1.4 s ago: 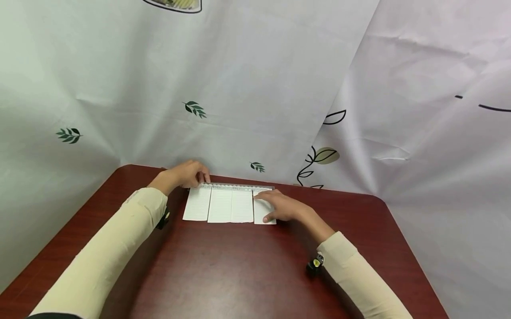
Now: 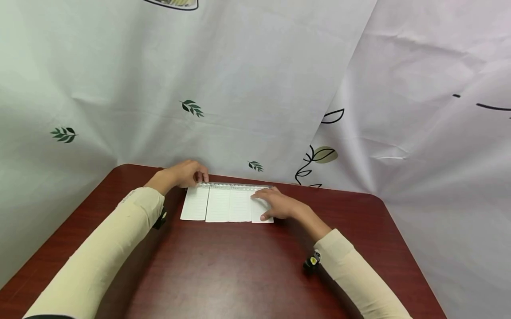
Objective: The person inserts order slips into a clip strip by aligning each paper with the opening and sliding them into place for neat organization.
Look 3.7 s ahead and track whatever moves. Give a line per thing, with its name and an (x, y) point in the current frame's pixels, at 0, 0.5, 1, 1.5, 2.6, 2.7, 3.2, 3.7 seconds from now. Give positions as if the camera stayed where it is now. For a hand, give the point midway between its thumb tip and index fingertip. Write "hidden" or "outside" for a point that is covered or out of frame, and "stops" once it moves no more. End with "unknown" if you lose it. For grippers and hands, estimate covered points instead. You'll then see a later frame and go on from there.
clear clip strip: (235, 186) (235, 186) (234, 186) (234, 186) (247, 186) (250, 186) (260, 190) (261, 190)
white paper order slip: (262, 206) (262, 205) (262, 206) (262, 206) (275, 208) (279, 209) (290, 213) (290, 212)
white paper order slip: (196, 203) (196, 203) (196, 203) (196, 203) (210, 202) (213, 202) (225, 205) (225, 205)
white paper order slip: (219, 204) (219, 204) (219, 204) (219, 204) (233, 204) (236, 205) (247, 208) (248, 207)
white paper order slip: (240, 205) (240, 205) (240, 205) (240, 205) (255, 205) (258, 205) (269, 209) (269, 209)
left hand: (193, 184) (193, 184) (194, 185) (192, 186) (209, 183) (212, 183) (223, 186) (223, 187)
right hand: (252, 210) (252, 205) (262, 188) (262, 189) (278, 191) (280, 192) (291, 196) (291, 195)

